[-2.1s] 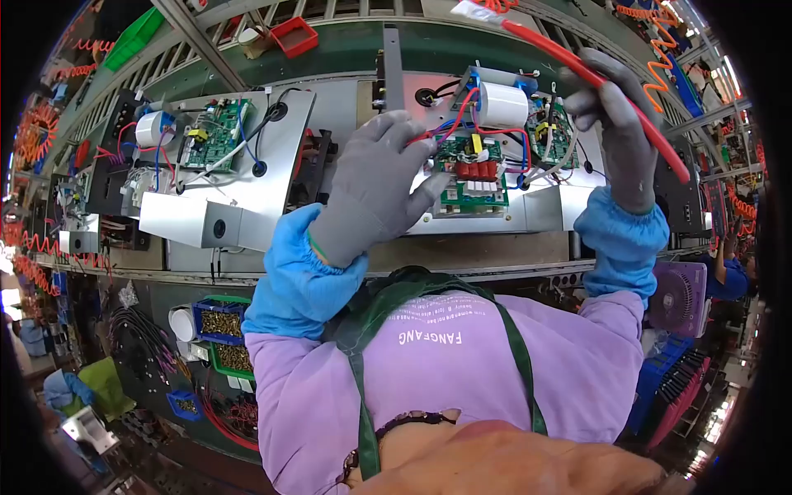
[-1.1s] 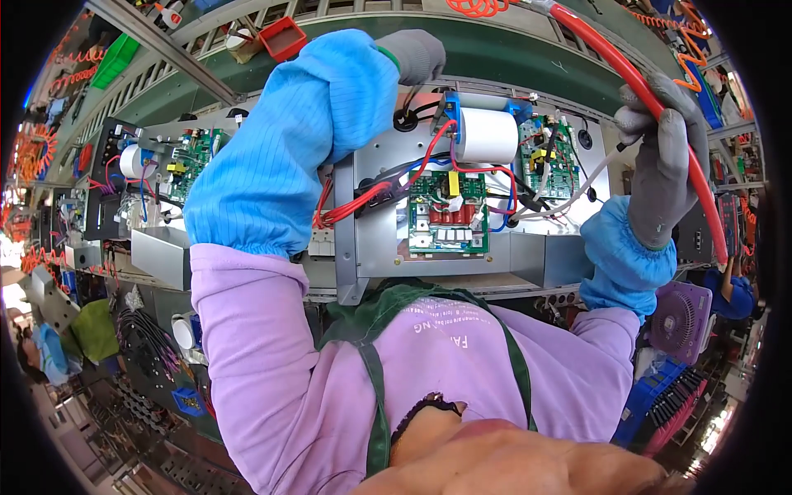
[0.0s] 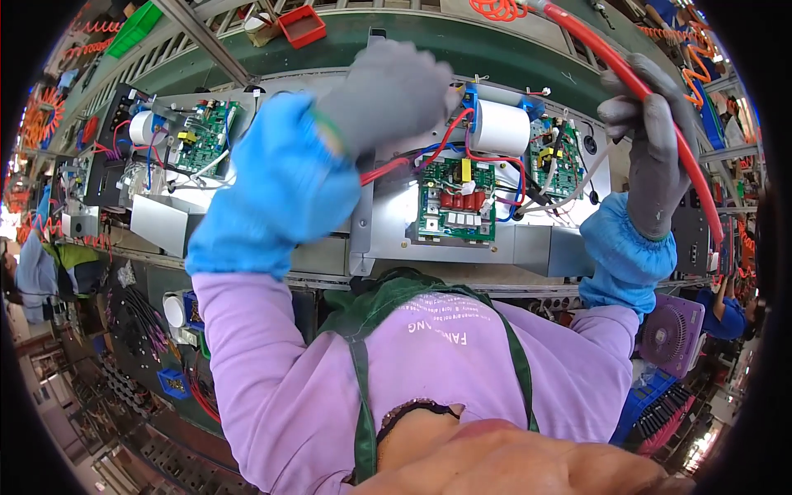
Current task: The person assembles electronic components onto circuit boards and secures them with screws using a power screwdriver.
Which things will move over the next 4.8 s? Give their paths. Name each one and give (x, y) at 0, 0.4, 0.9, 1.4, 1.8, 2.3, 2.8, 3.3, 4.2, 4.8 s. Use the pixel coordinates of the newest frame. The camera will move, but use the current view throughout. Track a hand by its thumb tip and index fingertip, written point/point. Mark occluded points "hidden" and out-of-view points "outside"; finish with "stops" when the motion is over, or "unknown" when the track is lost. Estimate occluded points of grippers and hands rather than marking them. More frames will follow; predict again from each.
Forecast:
red-handled paste brush: (643, 93) (461, 78) (445, 71) (440, 65) (433, 66) outside (653, 188) (422, 106) (120, 297) (104, 129)
black module with purple terminals: hidden hidden hidden hidden hidden (452, 199) (547, 212) hidden hidden hidden
left hand: (437, 109)/(436, 84) (416, 223)/(406, 202) (406, 215)/(402, 200) (403, 216)/(403, 201) (407, 209)/(402, 200) (419, 216)/(417, 192) (545, 355)/(552, 331) (404, 319)/(401, 295) (207, 333)/(201, 329) (187, 327)/(184, 325)
right hand: (656, 98)/(636, 60) (434, 80)/(431, 85) (423, 85)/(438, 94) (421, 84)/(439, 89) (421, 89)/(440, 92) (464, 47)/(459, 49) (607, 115)/(611, 69) (422, 122)/(389, 89) (137, 321)/(127, 299) (103, 223)/(127, 127)

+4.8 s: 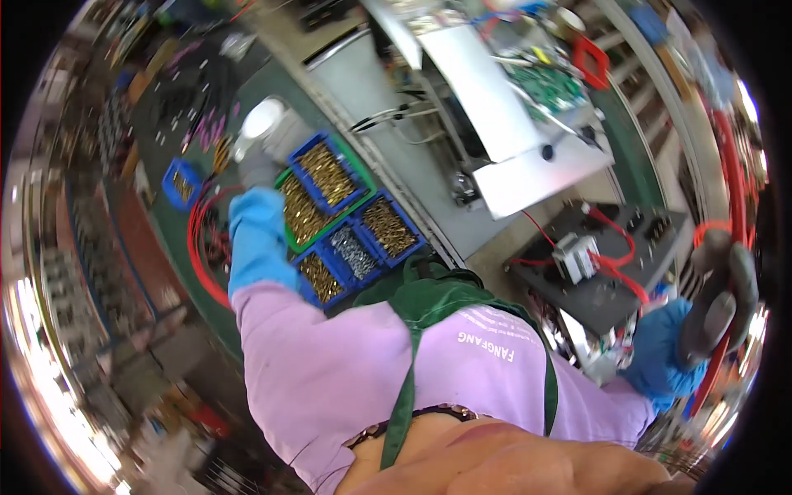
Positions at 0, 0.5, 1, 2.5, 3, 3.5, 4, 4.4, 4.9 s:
red-handled paste brush: (738, 223) outside outside (541, 492) (550, 467) (540, 457) outside (672, 449) (687, 382)
box with white paste tub: (280, 134) outside (730, 324) (566, 452) stops
black module with purple terminals: (639, 310) (639, 310) (639, 310) (639, 310) (639, 310) (639, 310) (639, 310) (637, 310) (621, 311)
left hand: (256, 156)/(253, 150) (201, 59)/(178, 52) (727, 379)/(743, 345) (572, 437)/(570, 441) (676, 419)/(676, 424) (679, 271)/(688, 244) (643, 298)/(651, 269) (638, 298)/(652, 287) (627, 289)/(639, 304)

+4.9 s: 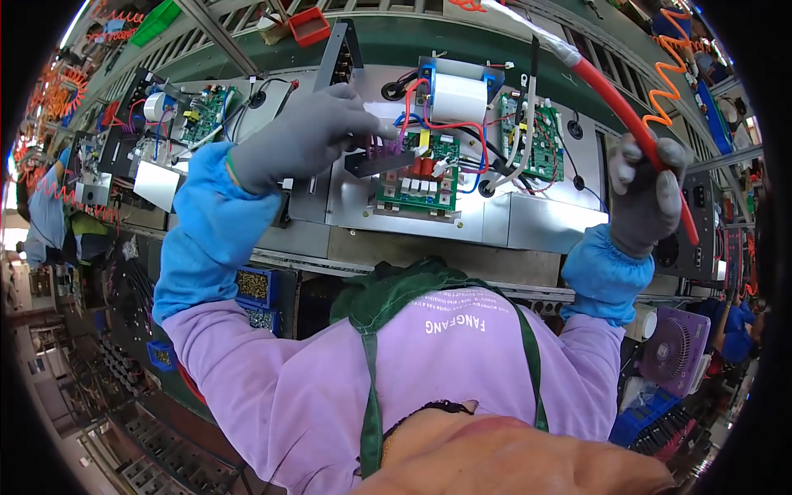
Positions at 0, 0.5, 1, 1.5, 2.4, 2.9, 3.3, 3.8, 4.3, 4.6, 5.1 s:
red-handled paste brush: (615, 101) (564, 133) (519, 154) (528, 163) (558, 186) (539, 183) (661, 257) (664, 374) (660, 344) (650, 337) hidden
black module with purple terminals: (381, 162) (405, 90) (405, 92) (404, 91) (400, 90) (398, 91) (382, 98) (320, 114) (276, 115) (276, 121) (283, 130)
left hand: (353, 142)/(390, 131) (368, 87)/(381, 72) (364, 87)/(380, 72) (361, 87)/(378, 74) (366, 90)/(373, 77) (359, 91)/(373, 77) (344, 93)/(362, 74) (299, 92)/(302, 67) (259, 90)/(259, 62) (258, 95)/(257, 66) (267, 100)/(261, 69)
right hand: (675, 187)/(666, 142) (605, 156)/(582, 138) (522, 171)/(515, 157) (526, 167)/(519, 157) (556, 187)/(550, 164) (537, 186)/(530, 162) (662, 326)/(685, 293) (660, 348)/(662, 347) (647, 326)/(649, 324) (634, 325)/(638, 316) (679, 270)/(678, 259)

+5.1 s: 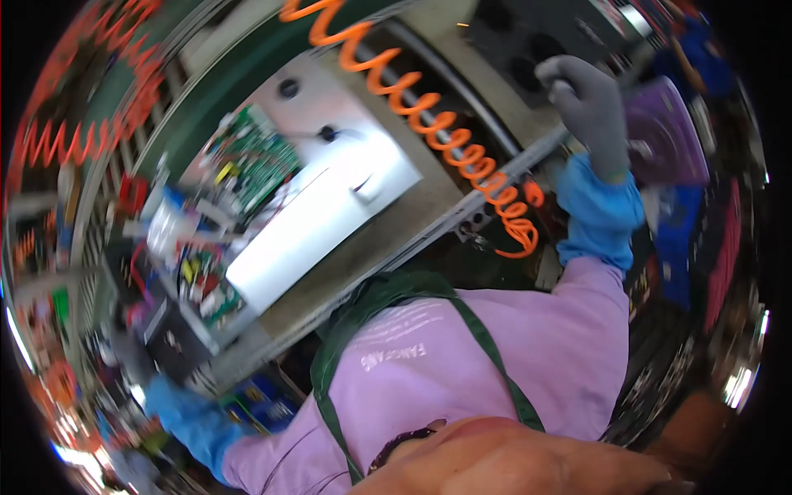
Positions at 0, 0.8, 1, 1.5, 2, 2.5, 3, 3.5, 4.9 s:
black module with purple terminals: (151, 322) (138, 334) stops
thin shiny metal plate: hidden (257, 452) (257, 452) (277, 437) (266, 446) (254, 455) (110, 435) (108, 313) (144, 282)
left hand: (133, 311)/(116, 296) (199, 353)/(195, 341) (256, 377)/(255, 366) (290, 430)/(281, 437) (295, 432)/(290, 436) (257, 451)/(262, 453) (131, 383)/(94, 348) (166, 340)/(128, 317) (170, 346)/(141, 311)
right hand: (562, 82)/(548, 69) (160, 340)/(151, 349) (178, 354)/(169, 360) (178, 349)/(174, 356) (180, 346)/(175, 349) (162, 357)/(153, 363) (143, 357)/(126, 368) (142, 251)/(135, 234) (177, 239)/(176, 233)

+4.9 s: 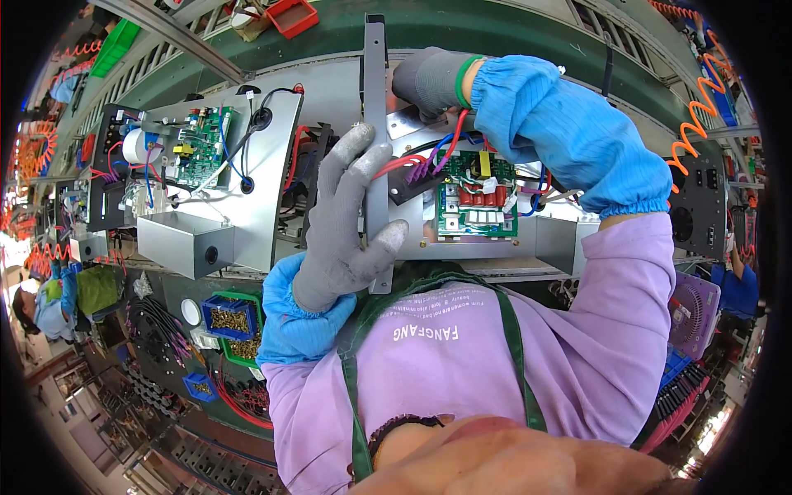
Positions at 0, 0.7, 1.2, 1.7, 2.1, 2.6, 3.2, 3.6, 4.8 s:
left hand: (392, 232)/(384, 150) (392, 236)/(384, 153) (391, 233)/(382, 152) (393, 233)/(384, 153) (392, 234)/(384, 153) (392, 234)/(384, 152) (396, 233)/(385, 153) (391, 234)/(382, 152) (297, 349)/(291, 352)
right hand: (429, 112)/(422, 105) (417, 132)/(413, 126) (418, 131)/(410, 126) (396, 129)/(403, 123) (411, 123)/(398, 116) (416, 116)/(401, 112) (410, 118)/(408, 115) (410, 123)/(416, 119) (423, 236)/(380, 225)

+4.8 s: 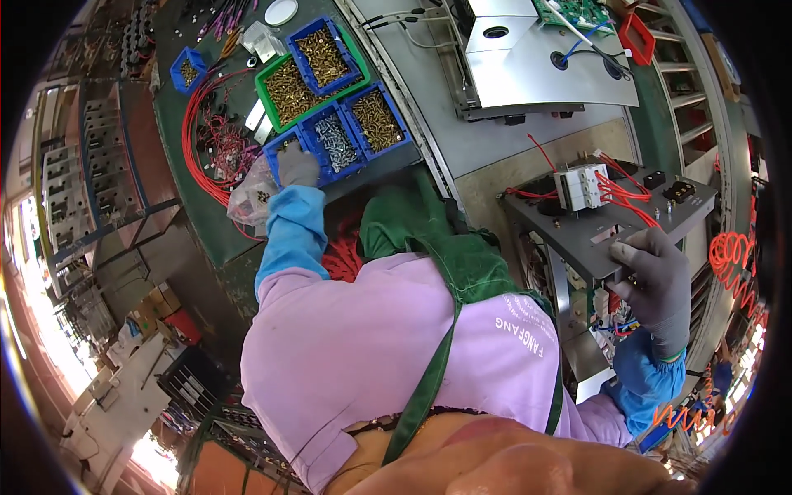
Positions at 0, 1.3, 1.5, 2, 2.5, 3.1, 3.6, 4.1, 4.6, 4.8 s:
brass screw: hidden (667, 235) (693, 281) (667, 295) (687, 303) (645, 267) (633, 249) hidden hidden hidden
spare brass screw: hidden hidden (672, 289) hidden hidden (673, 263) (670, 255) stops
left hand: (316, 148)/(306, 143) (663, 229)/(647, 215) (700, 291)/(685, 278) (670, 294)/(672, 280) (675, 316)/(662, 302) (690, 271)/(692, 264) (690, 258)/(693, 251) stops
right hand: (618, 284)/(620, 248) (677, 298)/(693, 263) (690, 291)/(698, 267) (663, 307)/(672, 295) (670, 314)/(694, 315) (642, 283)/(642, 274) (637, 257)/(640, 257) (634, 248)/(633, 244) stops

